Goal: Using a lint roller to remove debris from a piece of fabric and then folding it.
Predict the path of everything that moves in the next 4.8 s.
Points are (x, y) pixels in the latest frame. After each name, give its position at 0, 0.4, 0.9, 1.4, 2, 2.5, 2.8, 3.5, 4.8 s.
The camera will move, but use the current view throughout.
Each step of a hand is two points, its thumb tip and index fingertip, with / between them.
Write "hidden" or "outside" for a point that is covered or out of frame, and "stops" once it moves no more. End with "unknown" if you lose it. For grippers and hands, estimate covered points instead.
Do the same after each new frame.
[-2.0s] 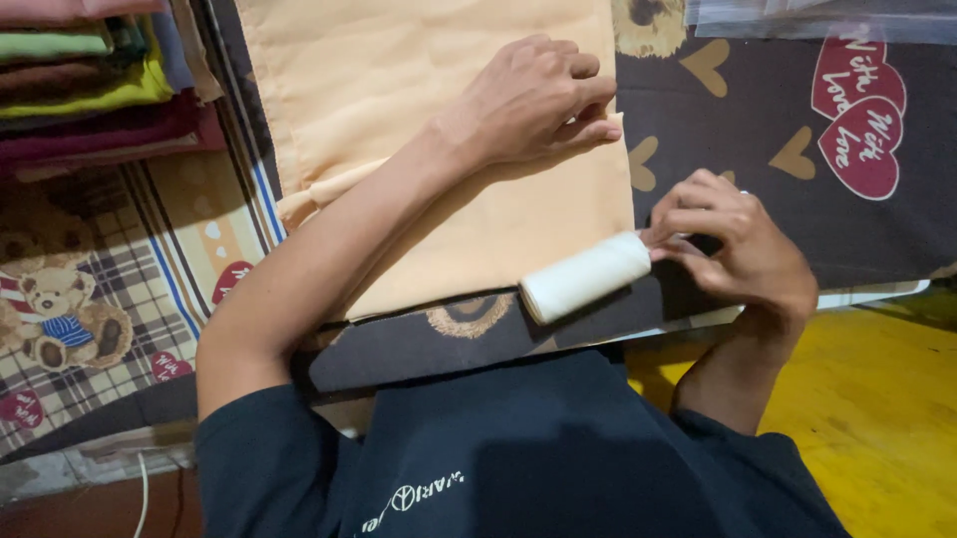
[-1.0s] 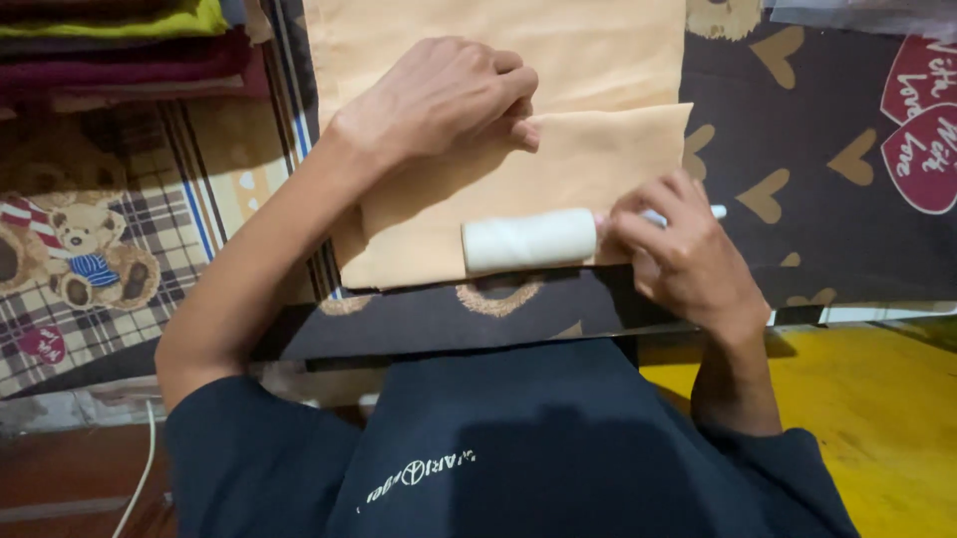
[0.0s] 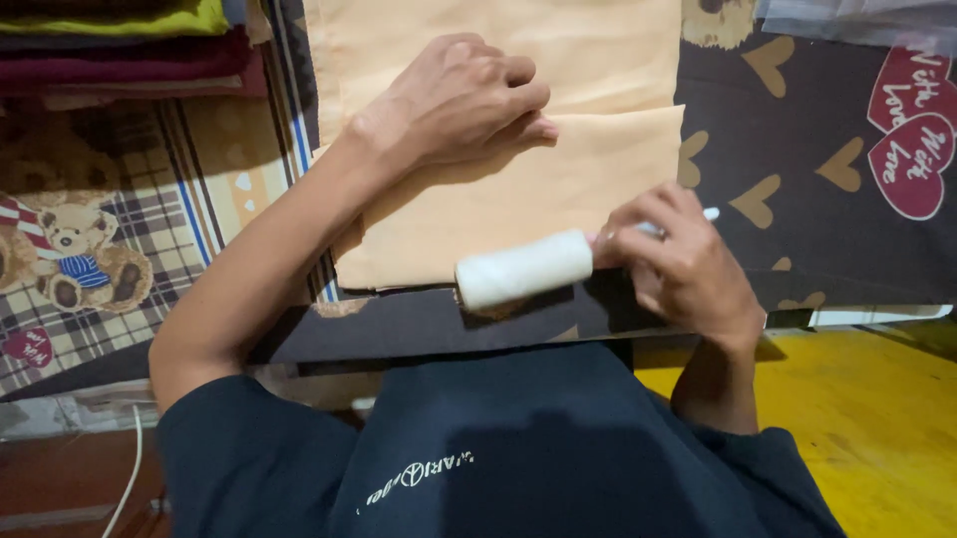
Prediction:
white lint roller: (553, 263) (551, 265) (560, 231) (556, 180) (550, 254) (552, 249) (549, 243) (548, 201) (436, 229)
left hand: (559, 127)/(515, 111) (557, 129)/(510, 111) (558, 128)/(507, 107) (556, 129)/(503, 109) (555, 128)/(504, 108) (552, 130)/(500, 111) (556, 130)/(502, 109) (558, 134)/(506, 100) (380, 131)/(403, 133)
right hand: (613, 238)/(606, 243) (621, 246)/(605, 246) (624, 224)/(615, 223) (626, 200)/(613, 193) (628, 240)/(602, 241) (618, 229)/(606, 232) (632, 239)/(602, 239) (611, 212)/(604, 208) (488, 242)/(490, 223)

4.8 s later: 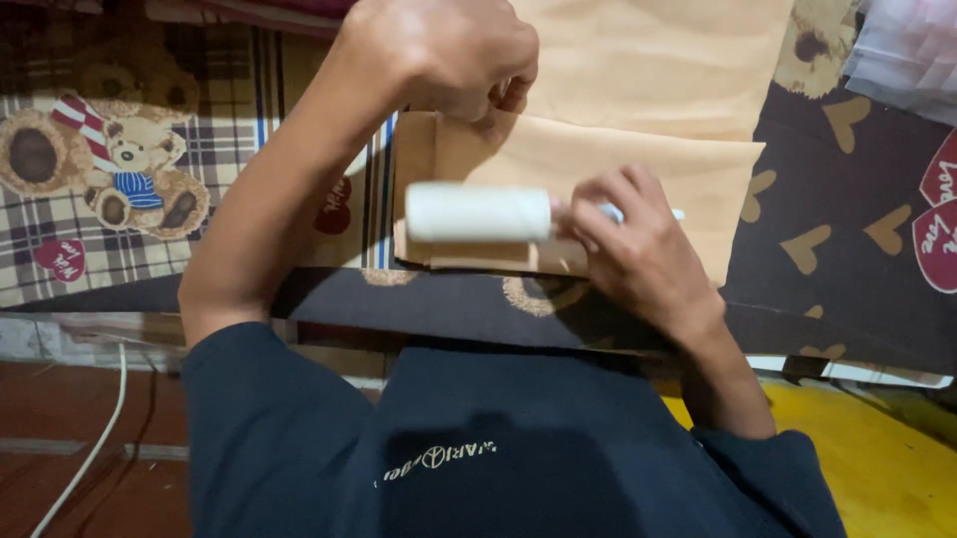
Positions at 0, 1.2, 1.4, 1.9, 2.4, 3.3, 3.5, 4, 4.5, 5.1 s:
white lint roller: (510, 214) (481, 179) (477, 243) (473, 226) (537, 199) (645, 162) (594, 146) (601, 127) (626, 161) (578, 119)
left hand: (470, 108)/(491, 114) (453, 129)/(468, 130) (432, 124)/(440, 109) (421, 99)/(446, 117) (495, 126)/(467, 99) (628, 331)/(660, 306) (622, 340)/(684, 302) (617, 342)/(677, 302) stops
right hand: (558, 236)/(567, 217) (541, 197)/(528, 179) (538, 233)/(531, 226) (535, 238)/(526, 212) (586, 228)/(586, 211) (708, 182)/(705, 180) (656, 150)/(655, 158) (673, 151)/(664, 136) (698, 174)/(686, 165) (642, 141)/(635, 139)

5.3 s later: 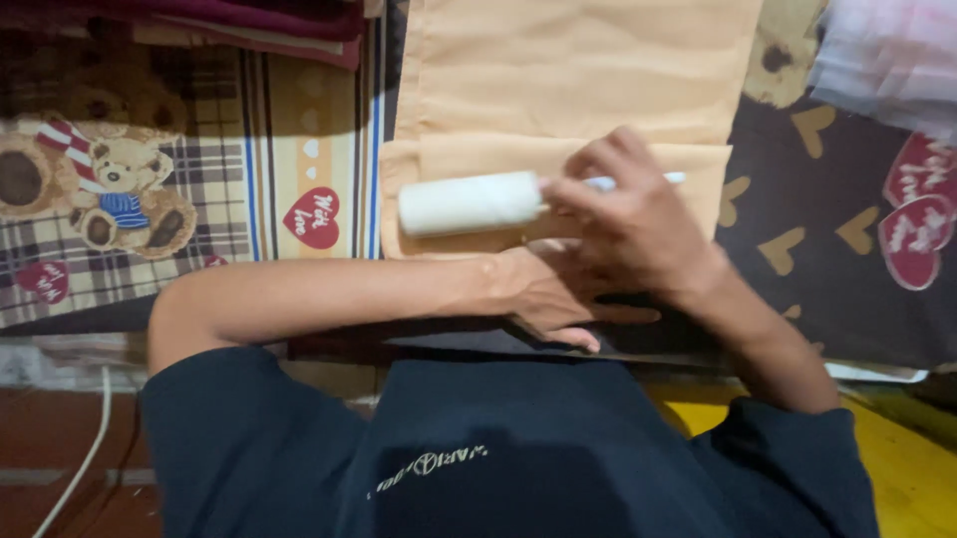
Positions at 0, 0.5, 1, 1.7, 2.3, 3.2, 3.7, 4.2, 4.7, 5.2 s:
white lint roller: (502, 199) (481, 147) (633, 172) (637, 207) (704, 156) (742, 205) (718, 243) (726, 215) (754, 172) (772, 152)
right hand: (543, 220)/(561, 195) (533, 168)/(538, 166) (704, 190)/(682, 187) (702, 214)/(693, 205) (759, 184)/(749, 182) (797, 233)/(788, 223) (798, 250)/(779, 241) (793, 242)/(779, 228) (806, 221)/(796, 207) (809, 202)/(809, 192)

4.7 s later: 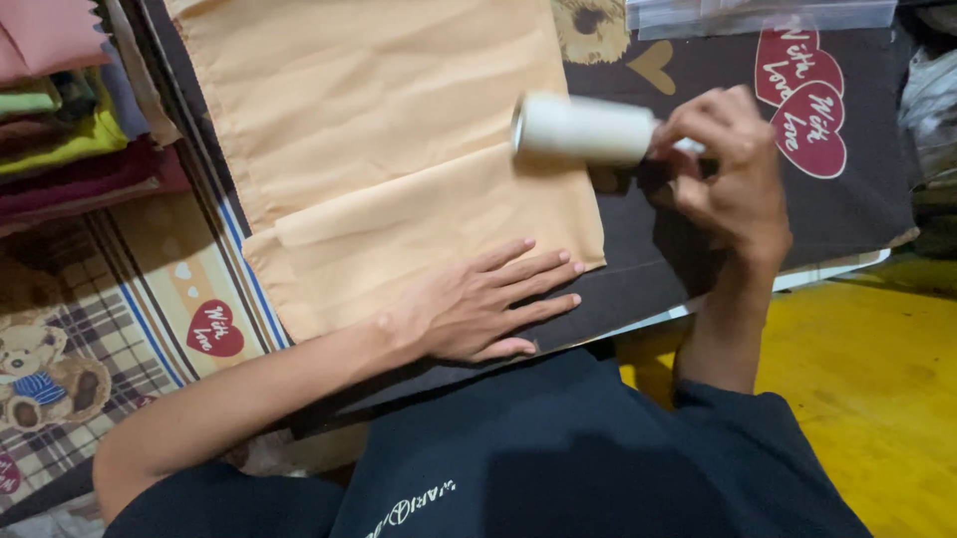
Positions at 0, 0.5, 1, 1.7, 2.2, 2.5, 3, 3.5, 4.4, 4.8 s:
white lint roller: (615, 133) (622, 109) (677, 110) (677, 110) (587, 170) (586, 147) (573, 180) (569, 160) stops
peach fabric: (402, 154) (402, 154) (413, 167) (401, 187) stops
left hand: (540, 352)/(580, 298) (540, 350)/(582, 299) (441, 306)/(431, 294) (522, 320)/(527, 308) (535, 339)/(580, 284) stops
right hand: (682, 162)/(664, 153) (676, 144)/(669, 135) (612, 215)/(634, 188) (698, 154)/(744, 117) (637, 162)/(635, 153) (646, 154)/(637, 148) (642, 169)/(625, 164) (630, 154)/(621, 146) (623, 147)/(614, 138) (627, 145)/(620, 132)

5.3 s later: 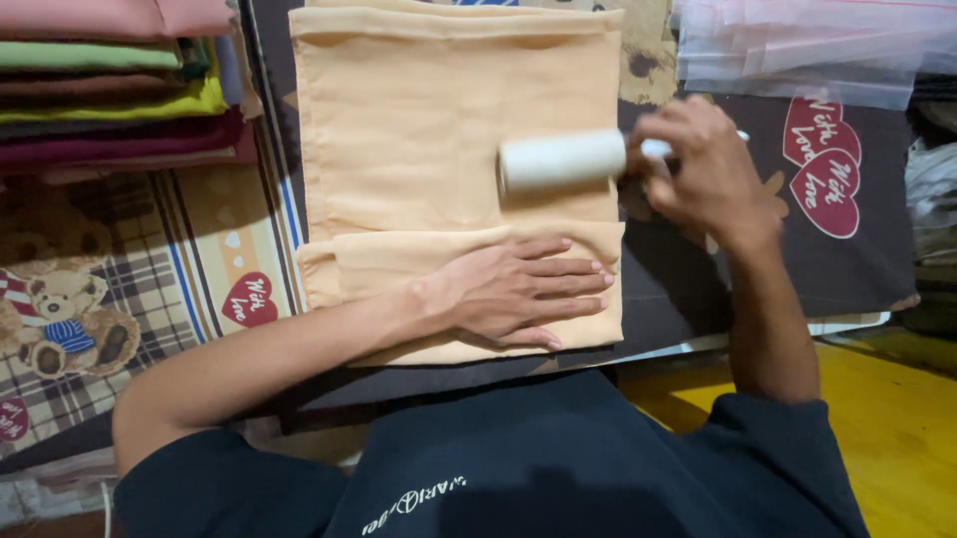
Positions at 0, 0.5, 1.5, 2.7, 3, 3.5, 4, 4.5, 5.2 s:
white lint roller: (592, 155) (577, 142) (544, 108) (538, 186) (525, 135) (530, 164) (536, 187) (541, 179) (519, 102)
right hand: (652, 162)/(637, 152) (630, 149)/(622, 149) (599, 131)/(594, 125) (592, 182)/(582, 175) (580, 151)/(576, 144) (590, 172)/(581, 168) (597, 185)/(589, 179) (598, 172)/(592, 165) (571, 128)/(563, 115)

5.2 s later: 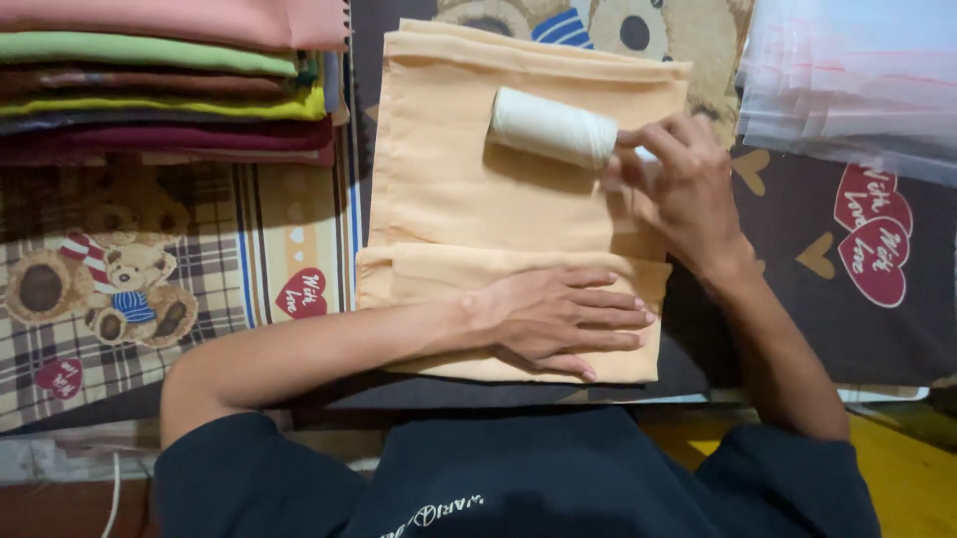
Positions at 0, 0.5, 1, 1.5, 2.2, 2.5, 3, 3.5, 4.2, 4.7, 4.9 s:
white lint roller: (580, 136) (543, 140) (529, 135) (564, 158) (594, 193) (604, 177) (571, 195) (528, 213) (465, 110) (453, 120) (454, 211)
right hand: (627, 166)/(621, 153) (592, 169)/(585, 165) (580, 167)/(581, 157) (610, 192)/(614, 178) (646, 219)/(641, 204) (660, 198)/(650, 191) (641, 201)/(622, 201) (596, 207)/(585, 207) (517, 136)/(516, 136) (502, 145)/(502, 142) (512, 215)/(509, 211)

